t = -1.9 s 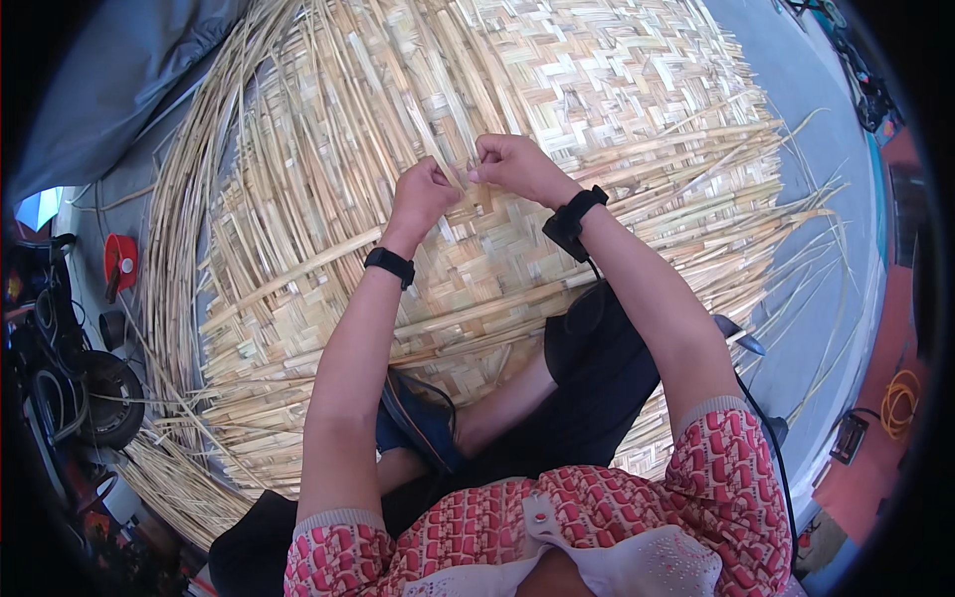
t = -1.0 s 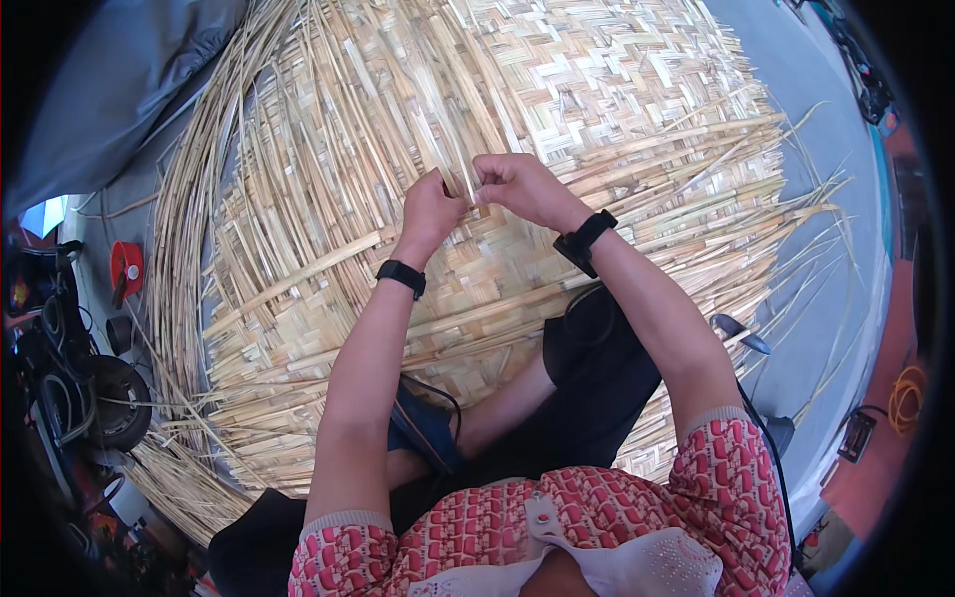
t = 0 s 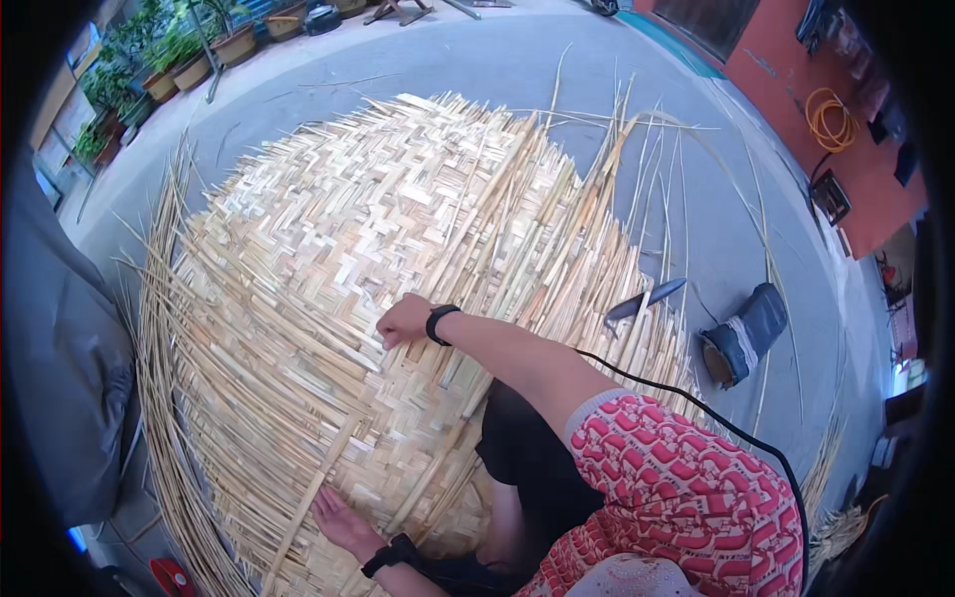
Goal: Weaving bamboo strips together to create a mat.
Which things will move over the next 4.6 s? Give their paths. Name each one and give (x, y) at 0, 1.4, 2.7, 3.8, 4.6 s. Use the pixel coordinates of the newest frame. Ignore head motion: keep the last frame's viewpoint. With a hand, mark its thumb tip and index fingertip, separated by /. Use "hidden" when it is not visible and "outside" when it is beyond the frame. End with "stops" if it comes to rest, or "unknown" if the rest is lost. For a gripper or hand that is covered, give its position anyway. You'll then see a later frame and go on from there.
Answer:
wide flat bamboo strip: (310, 496) (296, 546) (294, 422) (285, 435) (312, 442)
bunch of bamboo strips: hidden (271, 390) (211, 434) (286, 463) (278, 443)
left hand: (308, 502)/(314, 487) (313, 428)/(314, 419) (255, 440)/(247, 444) (275, 454)/(303, 454) (288, 434)/(291, 424)
right hand: (385, 347)/(393, 338) (364, 440)/(361, 427) (351, 418)/(349, 420) (328, 447)/(335, 441) (332, 453)/(333, 446)

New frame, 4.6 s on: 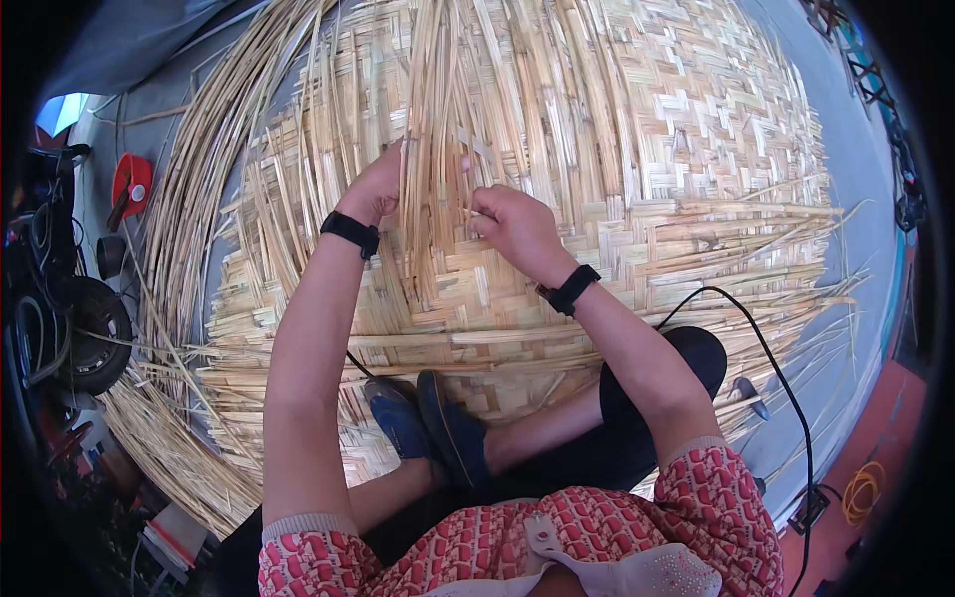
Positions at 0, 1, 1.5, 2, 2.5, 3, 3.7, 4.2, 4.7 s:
wide flat bamboo strip: (470, 187) (524, 143) (602, 148) (414, 204) (338, 236) (302, 253) (286, 285) hidden hidden
bunch of bamboo strips: (425, 149) (375, 180) (410, 139) hidden hidden hidden hidden hidden hidden
left hand: (455, 153)/(459, 146) (363, 228)/(372, 206) (418, 312)/(406, 292) (163, 515)/(159, 495) (275, 363)/(280, 348) (287, 274)/(292, 261) (350, 202)/(352, 194) (372, 231)/(363, 209) (370, 230)/(367, 205)
right hand: (475, 216)/(482, 212) (524, 92)/(497, 123) unknown

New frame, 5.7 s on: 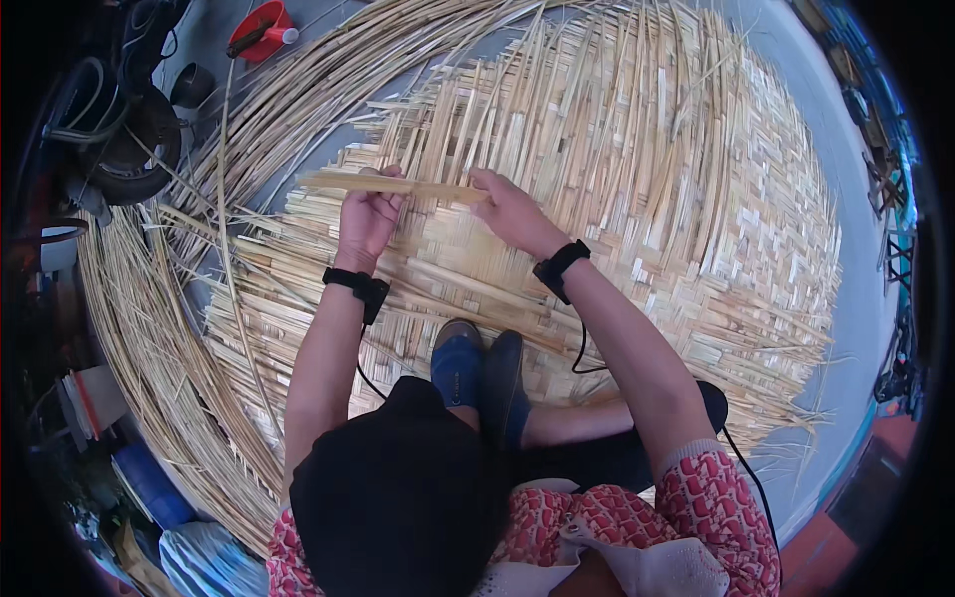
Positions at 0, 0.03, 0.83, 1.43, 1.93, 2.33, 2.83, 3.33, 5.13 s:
wide flat bamboo strip: (395, 185) (397, 184) (448, 114) (438, 193) (365, 209) (369, 214) (364, 156) (408, 175) hidden
left hand: (373, 178)/(376, 170) (388, 167)/(394, 158) (462, 182)/(463, 168) (397, 181)/(395, 172) (381, 143)/(390, 143) (385, 140)/(388, 129) (419, 167)/(421, 152) (380, 146)/(391, 137) (346, 153)/(343, 139)
right hand: (479, 198)/(476, 183) (477, 205)/(477, 189) (472, 200)/(480, 200) (474, 185)/(473, 175) (414, 210)/(417, 203) (417, 210)/(418, 201) (432, 189)/(440, 187) (430, 158)/(448, 152) (484, 285)/(474, 275)

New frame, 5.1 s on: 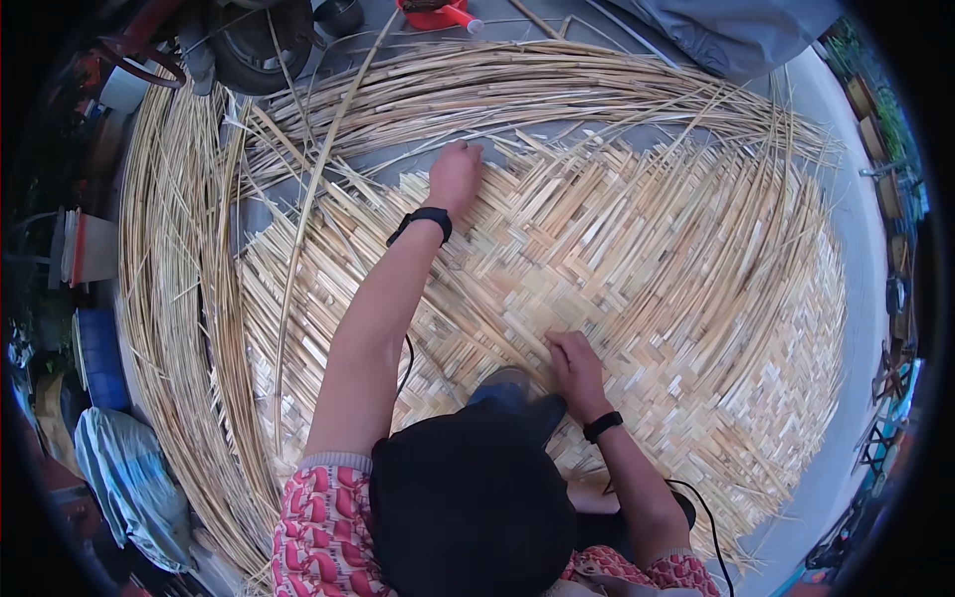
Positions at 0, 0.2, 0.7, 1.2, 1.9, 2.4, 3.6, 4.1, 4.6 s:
long split bamboo strip: hidden hidden (473, 97) (519, 118) (545, 184) (572, 320) (713, 424) (633, 301) outside
left hand: (480, 170)/(482, 155) (486, 165)/(505, 149) (447, 121)/(447, 116) (475, 152)/(474, 137) (554, 199)/(574, 191) (534, 254)/(552, 241) unknown
right hand: (552, 346)/(546, 334) (549, 355)/(544, 347) (542, 356)/(537, 349) (549, 359)/(545, 352) (633, 395)/(634, 376) (629, 427)/(622, 422) (791, 503)/(800, 493) (778, 507)/(778, 509) (708, 531)/(721, 514)

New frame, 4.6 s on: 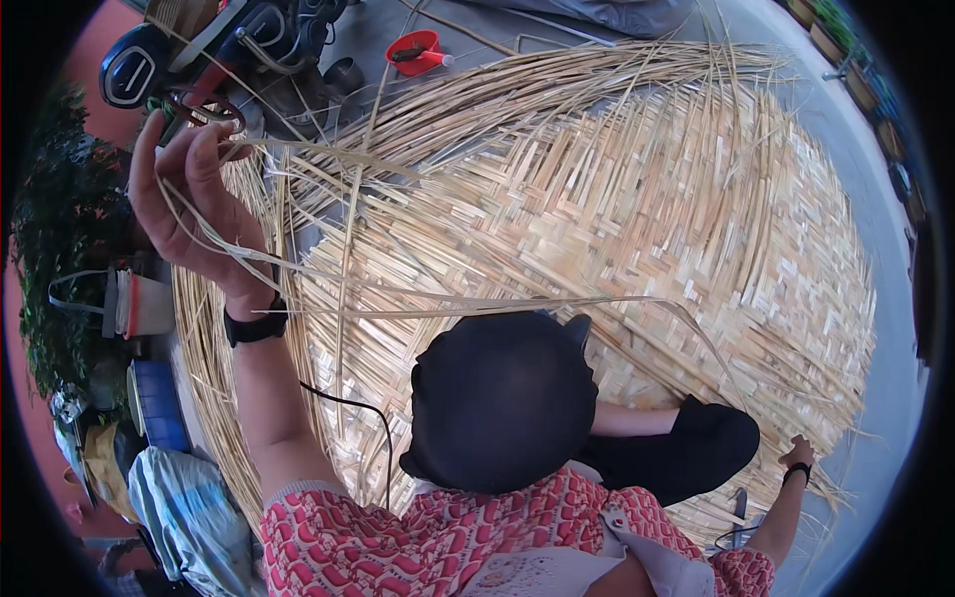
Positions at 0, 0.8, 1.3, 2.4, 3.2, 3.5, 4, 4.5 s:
long split bamboo strip: (537, 303) (522, 106) stops
left hand: (192, 140)/(155, 117) (405, 153)/(404, 151) (383, 150)/(381, 151) (428, 129)/(414, 120) (450, 128)/(451, 124) (441, 130)/(440, 127) (469, 138)/(460, 128) (425, 122)/(410, 125)
right hand: (786, 463)/(795, 441) (659, 301)/(655, 297) (654, 289)/(649, 286) (645, 297)/(641, 293) (639, 294)/(638, 292) (634, 297)/(632, 294) stops

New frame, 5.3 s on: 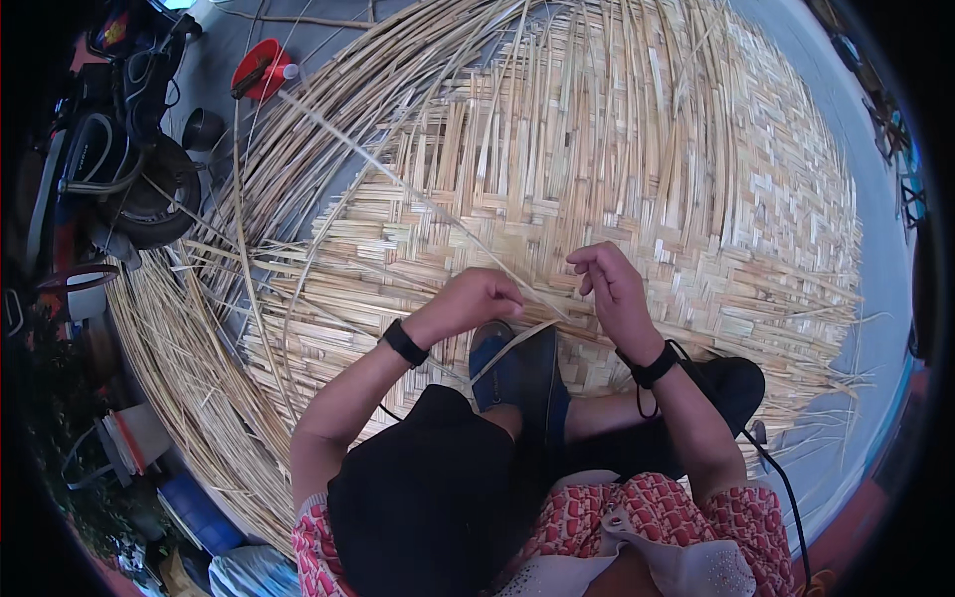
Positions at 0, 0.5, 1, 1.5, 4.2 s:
thin pale bamboo strip: (418, 194) (447, 158) (452, 159) (452, 154) hidden
left hand: (516, 310)/(518, 300) (455, 173)/(448, 159) (456, 184)/(452, 169) (448, 154)/(452, 146) (472, 381)/(477, 369)
right hand: (589, 270)/(577, 262) (566, 305)/(558, 299) (552, 328)/(548, 324) (554, 327)/(550, 322) unknown

